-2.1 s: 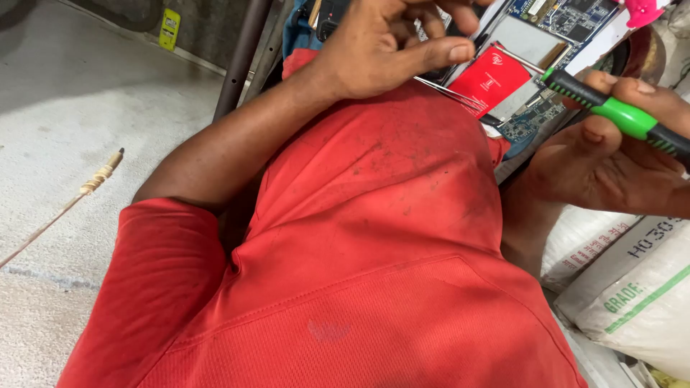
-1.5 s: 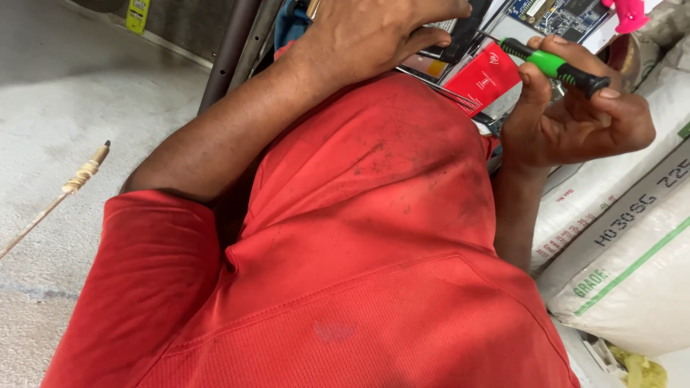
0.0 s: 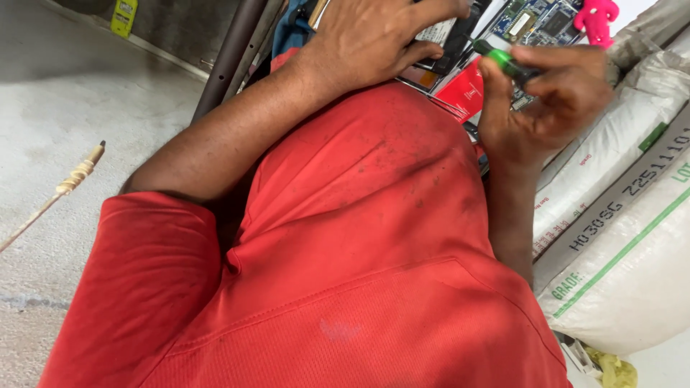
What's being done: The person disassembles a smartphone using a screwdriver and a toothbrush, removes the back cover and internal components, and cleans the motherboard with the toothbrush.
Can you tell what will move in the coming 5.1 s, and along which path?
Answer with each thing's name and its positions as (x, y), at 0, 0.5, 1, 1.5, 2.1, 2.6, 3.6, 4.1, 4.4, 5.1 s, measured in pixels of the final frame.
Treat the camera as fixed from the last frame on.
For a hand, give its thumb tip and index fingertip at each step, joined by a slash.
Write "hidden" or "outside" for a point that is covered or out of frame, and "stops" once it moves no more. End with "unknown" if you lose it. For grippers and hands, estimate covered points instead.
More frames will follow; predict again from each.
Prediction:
green and black screwdriver: (500, 60) (499, 66) (516, 65) (536, 48) (504, 65) (494, 73) (631, 73) (610, 102) (599, 116) (577, 147)
black smartphone with white label: (415, 32) (420, 28) (425, 27) (442, 24) (441, 24) (447, 21) (455, 18) (460, 19) (470, 21) (448, 32)
left hand: (438, 55)/(458, 13) (433, 61)/(439, 24) (436, 57)/(439, 24) (437, 57)/(442, 22) (431, 58)/(435, 25) (438, 50)/(438, 19) (434, 49)/(440, 14) (434, 51)/(441, 15) (434, 47)/(446, 16) (459, 105)/(500, 56)
right hand: (487, 68)/(541, 87) (482, 69)/(533, 77) (493, 71)/(542, 84) (497, 47)/(573, 54) (464, 81)/(518, 95) (480, 70)/(508, 109) (597, 46)/(652, 33) unknown

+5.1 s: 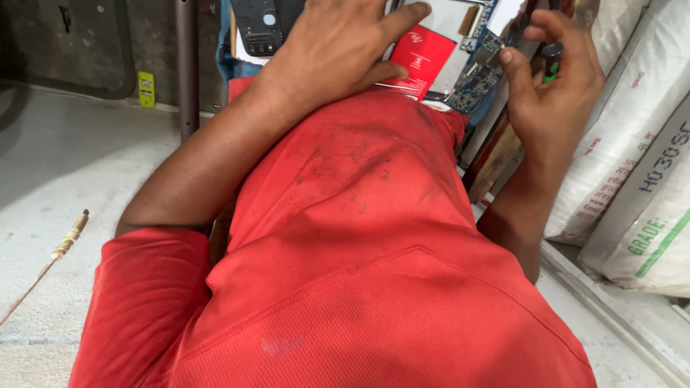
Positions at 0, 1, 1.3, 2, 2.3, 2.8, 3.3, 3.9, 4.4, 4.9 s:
green and black screwdriver: (551, 71) (615, 4) (584, 18) (521, 49) (540, 47) (494, 65) (496, 33) (434, 90) (526, 30) outside
black smartphone with white label: (286, 24) (286, 24) (286, 24) (319, 38) (308, 87) stops
loose blue circuit board: (478, 75) hidden hidden hidden outside stops
left hand: (398, 75)/(413, 12) (395, 73)/(408, 35) (388, 59)/(388, 33) (316, 33)/(303, 18) (386, 67)/(389, 22) (396, 91)/(399, 61) (396, 61)/(398, 42) (355, 28)/(354, 10) (374, 4)/outside outside
right hand: (504, 59)/(540, 20) outside outside (537, 56)/(559, 40) (564, 55)/(584, 40) (524, 67)/(533, 44) (521, 34)/(533, 8) (453, 66)/(490, 22) (483, 47)/outside outside

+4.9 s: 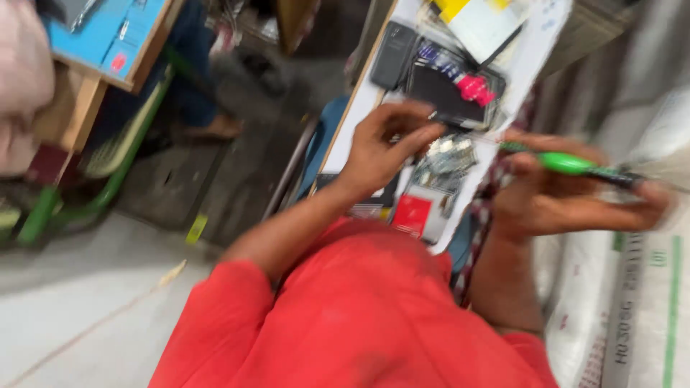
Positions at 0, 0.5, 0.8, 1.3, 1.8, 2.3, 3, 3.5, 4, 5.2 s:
green and black screwdriver: (565, 164) (549, 158) (532, 156) (511, 150) (439, 141) (423, 133) (416, 134) (408, 132) (422, 124) (420, 133)
black smartphone with white label: (356, 191) (356, 191) (356, 191) (356, 191) (364, 146) stops
left hand: (427, 139)/(423, 118) (434, 130)/(431, 110) (433, 127)/(434, 115) (388, 162)/(381, 109) (369, 168)/(382, 123) (372, 167)/(381, 123) (372, 167)/(381, 125) (371, 166)/(379, 126) (371, 164)/(381, 128) (370, 167)/(384, 136)
right hand: (520, 153)/(641, 184) (502, 141)/(636, 186) (485, 139)/(601, 175) (472, 155)/(571, 165) (422, 141)/(465, 138) (407, 134)/(445, 129) (401, 135)/(432, 129) (396, 134)/(422, 124) (410, 126)/(443, 114) (409, 136)/(443, 130)

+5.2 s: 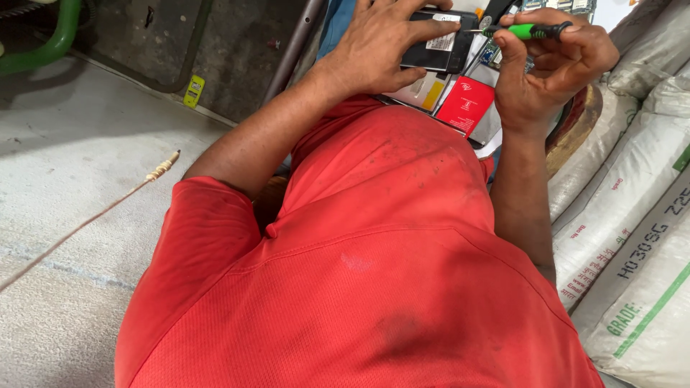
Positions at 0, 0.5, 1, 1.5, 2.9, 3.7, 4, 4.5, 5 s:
green and black screwdriver: (521, 31) (516, 29) (521, 26) (523, 30) (493, 29) (502, 32) (488, 34) (572, 27) hidden
black smartphone with white label: (425, 41) (422, 39) (422, 38) (420, 40) (416, 34) (415, 41) (421, 39) (425, 31) (451, 30)
red phone battery: (466, 105) (466, 105) (466, 105) (466, 105) (466, 105) (466, 105) (466, 105) (466, 105) (483, 103)
left hand: (419, 73)/(451, 27) (419, 74)/(449, 27) (421, 73)/(451, 31) (418, 75)/(448, 29) (375, 69)/outside (385, 73)/outside (386, 72)/outside (389, 69)/(389, 1) (426, 90)/(453, 47)
right hand: (497, 34)/(566, 32) (492, 30)/(560, 27) (496, 29)/(564, 24) (501, 30)/(569, 28) (472, 41)/(519, 40) (478, 34)/(529, 26) (471, 35)/(514, 30) (552, 22)/(614, 24) (460, 123)/(514, 86)

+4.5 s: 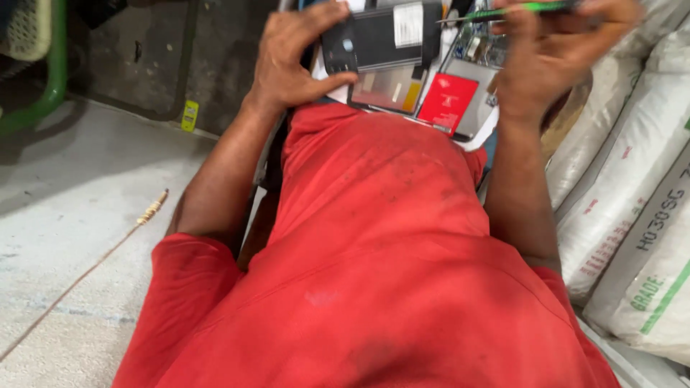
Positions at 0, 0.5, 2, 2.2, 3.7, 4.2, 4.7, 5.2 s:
green and black screwdriver: (534, 8) hidden hidden hidden hidden (572, 106) (606, 89) (657, 43)
black smartphone with white label: (382, 38) (407, 29) (403, 46) (385, 49) (567, 51) (512, 38) (539, 33) outside
red phone battery: (447, 102) (457, 96) (482, 116) stops
left hand: (355, 79)/(340, 13) (398, 92)/(416, 46) (386, 79)/(367, 21) (369, 63)/outside unknown
right hand: (513, 5)/outside (440, 118)/(488, 73) (511, 63)/(549, 33) (480, 52)/(505, 27) (549, 75)/(562, 60) (508, 103)/(596, 27) (529, 90)/(615, 14) outside

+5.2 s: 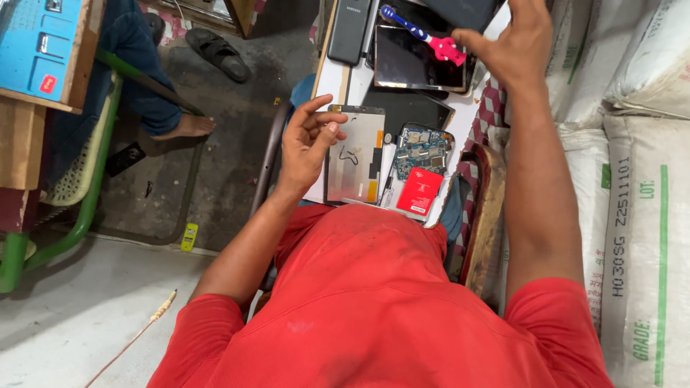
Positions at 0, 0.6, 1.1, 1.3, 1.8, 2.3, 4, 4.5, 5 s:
green and black screwdriver: (484, 122) (513, 80) (537, 44) (515, 146) hidden hidden (465, 158) (457, 165) (468, 175)
black smartphone with white label: (461, 9) (445, 3) (424, 14) hidden hidden hidden hidden hidden hidden
black tablet screen: (420, 59) (420, 59) (420, 59) (420, 59) (413, 68) (404, 68) hidden hidden (417, 63)
pink and blue toothbrush: (432, 42) (432, 42) (432, 42) (432, 42) (427, 52) (430, 65) hidden hidden (435, 53)
left hand: (335, 125)/(330, 98) (334, 130)/(332, 110) (331, 129)/(329, 108) (347, 86)/(343, 62) unknown
right hand: (464, 43)/outside (462, 24)/outside (502, 30)/(528, 6) (485, 136)/(498, 113) (442, 101)/(474, 60) (443, 88)/(473, 60) (431, 147)/(450, 121) (422, 157)/(451, 123) (466, 165)/(494, 128)

